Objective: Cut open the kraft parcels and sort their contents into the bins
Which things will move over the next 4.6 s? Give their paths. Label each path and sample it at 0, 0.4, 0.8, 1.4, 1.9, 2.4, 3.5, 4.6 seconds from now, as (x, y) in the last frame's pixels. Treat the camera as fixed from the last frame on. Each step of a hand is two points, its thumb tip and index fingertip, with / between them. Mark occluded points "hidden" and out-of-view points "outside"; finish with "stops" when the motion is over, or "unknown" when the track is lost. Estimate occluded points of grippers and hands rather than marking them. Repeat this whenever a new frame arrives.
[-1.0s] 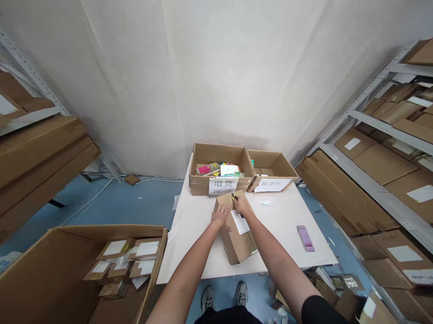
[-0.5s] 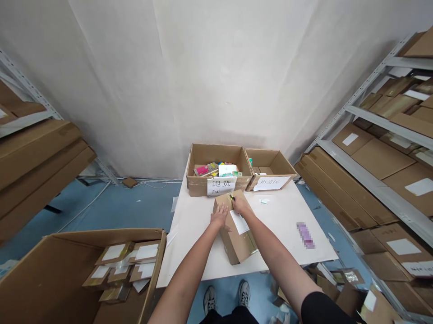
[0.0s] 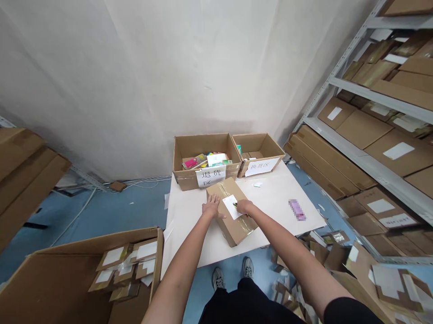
yellow and black utility knife: (237, 205) (260, 238) (266, 208) (267, 217) (267, 216) (267, 220) hidden (266, 220)
left hand: (225, 219)/(220, 196) (225, 218)/(221, 195) (229, 218)/(219, 203) (239, 214)/(235, 201) (239, 213)/(235, 201) (239, 213)/(235, 201) (237, 205)/(237, 194) (237, 213)/(233, 201)
right hand: (236, 212)/(237, 211) (261, 238)/(263, 240) (255, 210)/(264, 211) (262, 207)/(263, 217) (262, 207)/(264, 217) (264, 215)/(267, 226) unknown

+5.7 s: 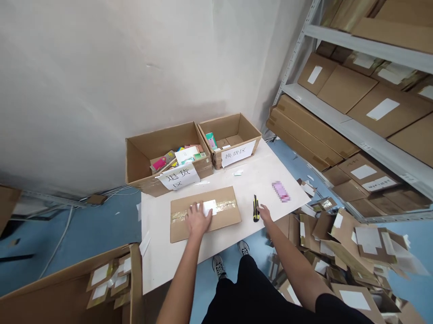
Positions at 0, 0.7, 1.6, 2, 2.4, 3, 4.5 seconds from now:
large kraft parcel box with white label: (204, 213) (211, 210) (220, 207) (226, 204) (228, 207) (219, 217) (193, 228)
dark-covered book: hidden hidden (239, 209) (239, 209) (239, 209) (239, 209) (170, 233)
left hand: (208, 209)/(200, 200) (211, 205)/(192, 203) (198, 211)/(197, 216) (216, 210)/(214, 205) (231, 244)/(220, 225) (235, 252)/(219, 235) (199, 260)/(190, 250)
right hand: (257, 206)/(260, 205) (229, 186)/(236, 182) (234, 186)/(232, 175) (250, 185)/(251, 176) (246, 193)/(239, 187) (229, 195)/(226, 184) (202, 234)/(191, 225)

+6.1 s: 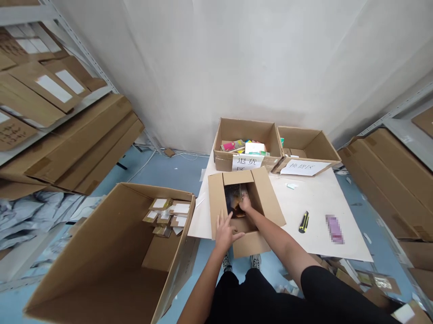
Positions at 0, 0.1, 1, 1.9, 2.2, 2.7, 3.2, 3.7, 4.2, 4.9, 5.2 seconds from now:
large kraft parcel box with white label: (243, 207) (242, 207) (213, 205) stops
dark-covered book: hidden hidden (265, 210) (267, 210) (272, 209) (288, 179) (293, 162) (293, 170) (294, 164) (272, 162) (262, 146)
left hand: (243, 235)/(238, 233) (244, 237)/(238, 235) (202, 232)/(204, 224) (271, 217)/(267, 214) (279, 214)/(275, 212) (295, 199)/(282, 179) (315, 193)/(302, 170) (312, 194)/(294, 170) (333, 191)/(315, 167) (279, 172)/(269, 156) (261, 151)/(255, 137)

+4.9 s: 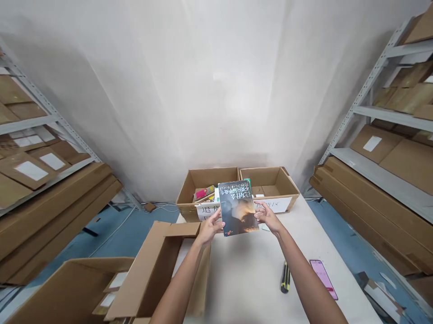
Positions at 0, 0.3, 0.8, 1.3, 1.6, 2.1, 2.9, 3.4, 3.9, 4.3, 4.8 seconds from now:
large kraft parcel box with white label: (164, 274) (164, 274) (164, 274) (164, 274) (177, 274) (185, 272) outside hidden hidden hidden hidden
dark-covered book: (237, 207) (229, 191) (225, 189) (225, 189) (225, 189) (225, 189) hidden hidden hidden hidden hidden
left hand: (225, 222)/(221, 205) (213, 201)/(211, 187) (198, 202)/(194, 190) (187, 274)/(185, 248) (162, 320)/(167, 275) outside/(159, 321) outside outside unknown
right hand: (254, 215)/(254, 204) (237, 194)/(238, 186) (238, 194)/(239, 188) (228, 246)/(225, 229) (200, 292)/(198, 268) outside outside unknown

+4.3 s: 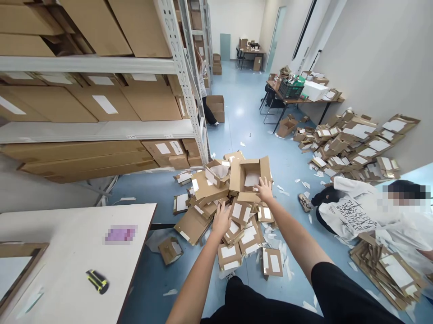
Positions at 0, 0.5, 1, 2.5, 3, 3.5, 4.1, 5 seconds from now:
left hand: (228, 218)/(231, 206) (201, 218)/(197, 202) outside outside outside outside unknown
right hand: (258, 194)/(254, 186) (214, 213)/(210, 198) outside outside outside outside unknown

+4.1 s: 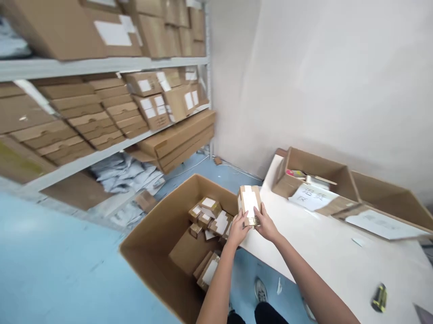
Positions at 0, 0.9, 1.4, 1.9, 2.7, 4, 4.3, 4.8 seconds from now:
yellow and black utility knife: (380, 298) (380, 298) (380, 298) (365, 261) (344, 252) (348, 255) (350, 261) (384, 297)
small flat kraft parcel with white label: (250, 205) (328, 240) (324, 244) (328, 248) (336, 248) (333, 248) (334, 247) (342, 257)
left hand: (249, 227)/(247, 210) (325, 249)/(323, 232) (324, 248)/(320, 226) (329, 258)/(322, 233) (333, 259)/(328, 233) (335, 260)/(329, 241) (334, 259)/(326, 236) (344, 266)/(333, 245)
right hand: (255, 226)/(252, 206) (350, 271)/(342, 247) (390, 295)/(388, 292) (363, 268)/(363, 263) (341, 261)/(340, 248) (353, 265)/(345, 249) (354, 273)/(345, 256) (391, 311)/(375, 288)

